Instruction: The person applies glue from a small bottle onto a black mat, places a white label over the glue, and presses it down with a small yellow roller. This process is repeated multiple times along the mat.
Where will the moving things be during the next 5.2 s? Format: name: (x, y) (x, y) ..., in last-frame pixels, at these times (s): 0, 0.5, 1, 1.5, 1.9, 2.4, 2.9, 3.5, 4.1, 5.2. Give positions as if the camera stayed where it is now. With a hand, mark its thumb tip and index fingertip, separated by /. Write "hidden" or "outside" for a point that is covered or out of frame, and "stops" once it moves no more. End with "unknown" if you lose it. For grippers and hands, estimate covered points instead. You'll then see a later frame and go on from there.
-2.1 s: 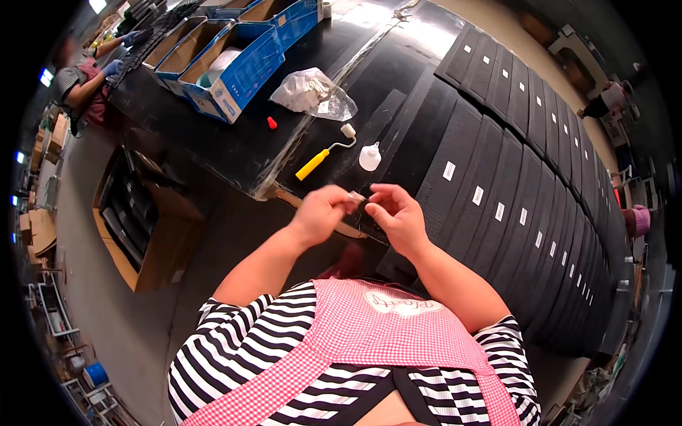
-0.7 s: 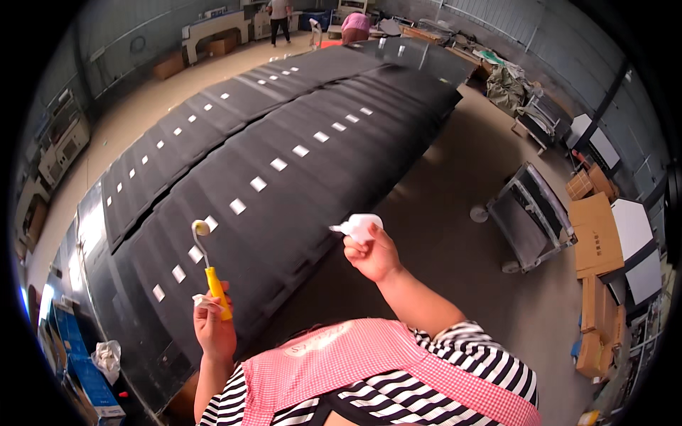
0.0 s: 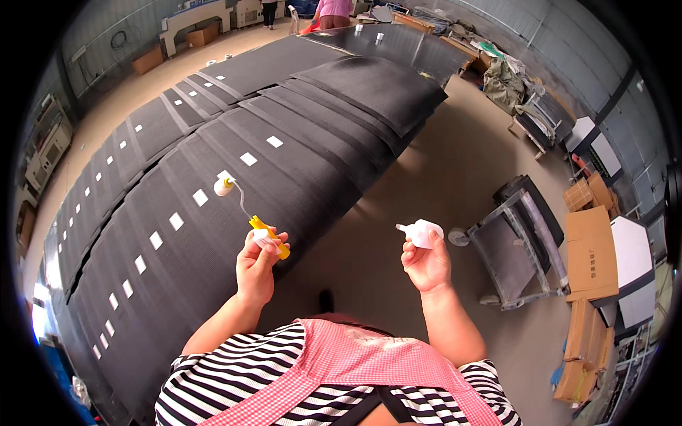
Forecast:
small roller with yellow handle: (256, 223) (300, 145) (286, 157) stops
small white glue bottle: (422, 233) (390, 120) (309, 104) (303, 104) (303, 106) (303, 108) (310, 111) (310, 105) (317, 109) (307, 106)
stack of white labels: (261, 236) (305, 161) (294, 172) stops
left hand: (271, 245)/(279, 242) (313, 164)/(318, 164) (303, 170)/(303, 170) stops
right hand: (436, 229)/(419, 226) (394, 121)/(385, 123) (301, 110)/(300, 114) (294, 111)/(293, 117) (294, 113)/(293, 117) (295, 116)/(294, 121) (302, 120)/(301, 125) (301, 112)/(300, 117) (308, 117)/(307, 123) (298, 113)/(297, 119)

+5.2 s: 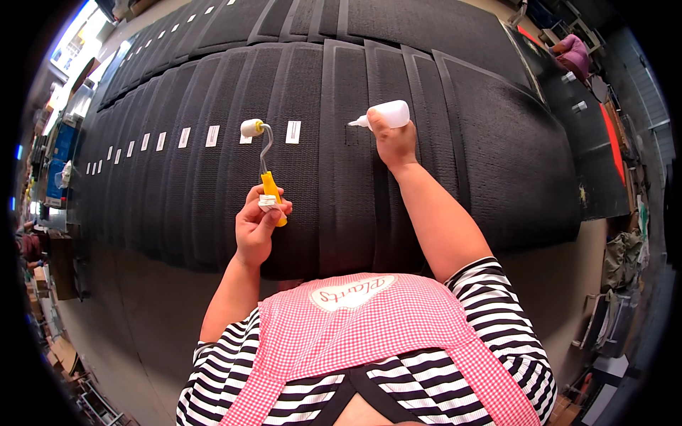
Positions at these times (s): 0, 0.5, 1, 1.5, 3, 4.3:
small white glue bottle: (386, 115) (391, 116) (389, 119) (395, 123) (325, 67) (325, 67)
stack of white labels: (269, 201) (268, 201) (269, 201) (270, 202) (284, 184) (282, 200)
left hand: (278, 212)/(286, 207) (278, 212)/(286, 207) (277, 212)/(287, 208) (280, 213)/(288, 208) (295, 194)/(300, 193) (291, 205)/(295, 200)
right hand: (372, 112)/(372, 117) (374, 113)/(374, 118) (372, 118)/(373, 122) (378, 118)/(377, 120) (296, 186)/(298, 179) (359, 138)/(363, 139)

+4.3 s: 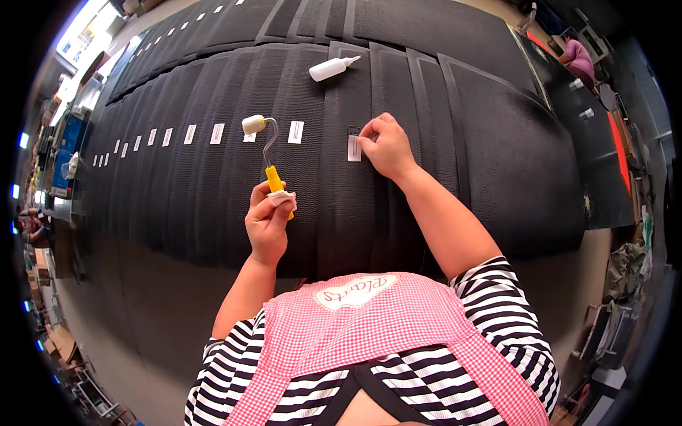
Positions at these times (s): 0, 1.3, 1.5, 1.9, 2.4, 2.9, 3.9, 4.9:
small roller with yellow handle: (272, 173) (275, 172) (283, 172) (342, 178) (368, 189) (357, 185) (363, 185) (372, 154)
stack of white labels: (281, 198) (283, 198) (290, 198) (346, 198) (343, 200) (338, 205) stops
left hand: (290, 203)/(294, 199) (290, 204)/(296, 200) (298, 205)/(306, 202) (347, 204)/(359, 210) (344, 212)/(348, 211) (336, 214)/(341, 209) stops
right hand: (361, 140)/(364, 141) (356, 135)/(360, 133) (355, 162)/(362, 161) (336, 230)/(358, 188) (363, 220)/(372, 179) (357, 210)/(360, 169) (363, 209)/(365, 169) (373, 182)/(375, 141)

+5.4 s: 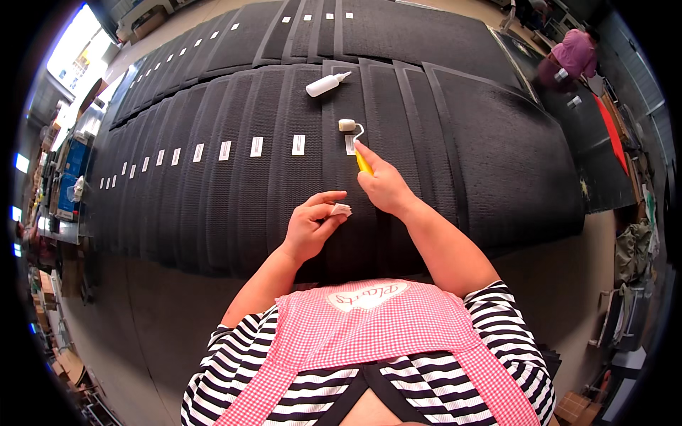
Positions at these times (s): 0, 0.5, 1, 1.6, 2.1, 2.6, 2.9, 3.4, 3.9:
small roller with yellow handle: (360, 158) (361, 162) (362, 191) (326, 210) (292, 204) (294, 207) (290, 206) (286, 205) (285, 204)
small white glue bottle: (325, 85) (325, 85) (325, 85) (325, 85) (325, 84) (311, 77) (382, 102) (414, 125) (389, 109)
stack of white labels: (341, 210) (341, 210) (341, 210) (348, 221) (320, 213) (319, 215) (318, 215) (314, 212) (311, 209)
left hand: (342, 218)/(346, 213) (342, 218)/(346, 214) (342, 219)/(346, 214) (347, 227)/(357, 226) (323, 216)/(326, 217) (326, 220)/(327, 219) (324, 217)/(325, 217) (321, 216)/(324, 215) (318, 212)/(320, 210)
right hand: (361, 176)/(360, 143) (364, 182)/(361, 149) (366, 214)/(363, 176) (341, 245)/(341, 194) (327, 82)/(355, 77) (305, 91)/(321, 81) (375, 108)/(378, 104) (411, 134)/(413, 127) (382, 118)/(390, 111)

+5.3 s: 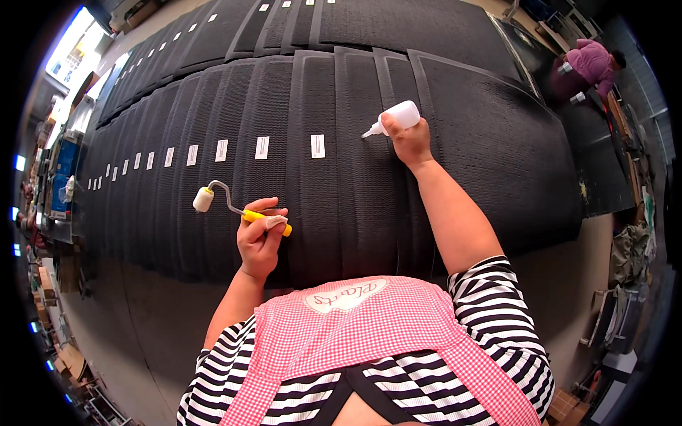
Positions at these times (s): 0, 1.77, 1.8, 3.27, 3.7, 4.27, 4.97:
small white glue bottle: (396, 118) (408, 128) (409, 126) (400, 115) (398, 117) (401, 118) (369, 76)
right hand: (382, 117)/(384, 121) (395, 124)/(397, 128) (397, 123)/(398, 127) (385, 112)/(388, 116) (385, 114)/(387, 117) (387, 117)/(389, 119) (379, 68)/(361, 87)

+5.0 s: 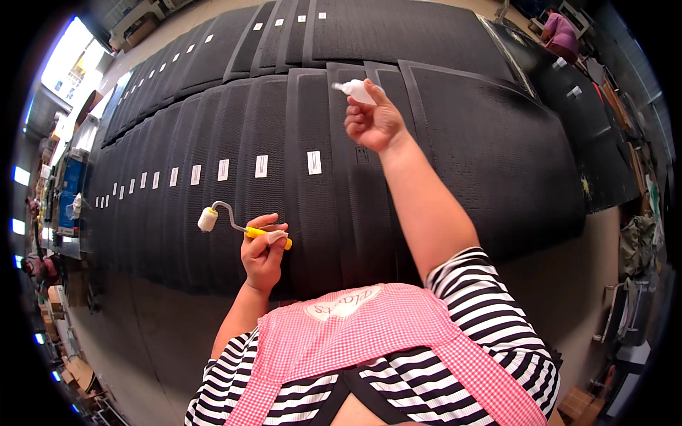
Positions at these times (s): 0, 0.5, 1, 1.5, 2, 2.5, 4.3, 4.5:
small roller with yellow handle: (249, 231) (252, 233) (251, 231) (255, 221) (280, 214) (272, 218) hidden (278, 228)
stack of white labels: (276, 235) (279, 236) (278, 235) (279, 219) (298, 212) (290, 215) hidden (304, 239)
white label: hidden hidden hidden hidden (303, 217) (341, 198) (363, 159) (362, 157)
left hand: (285, 238)/(286, 236) (286, 239)/(287, 239) (285, 236)/(287, 235) (285, 228)/(287, 225) (308, 223)/(312, 219) (299, 223)/(305, 218) unknown
right hand: (369, 82)/(353, 102) (370, 93)/(356, 94) (375, 93)/(357, 95) (324, 151)/(319, 160) (312, 216)/(315, 214) (351, 190)/(344, 190) (363, 151)/(366, 152) (361, 149)/(366, 150)

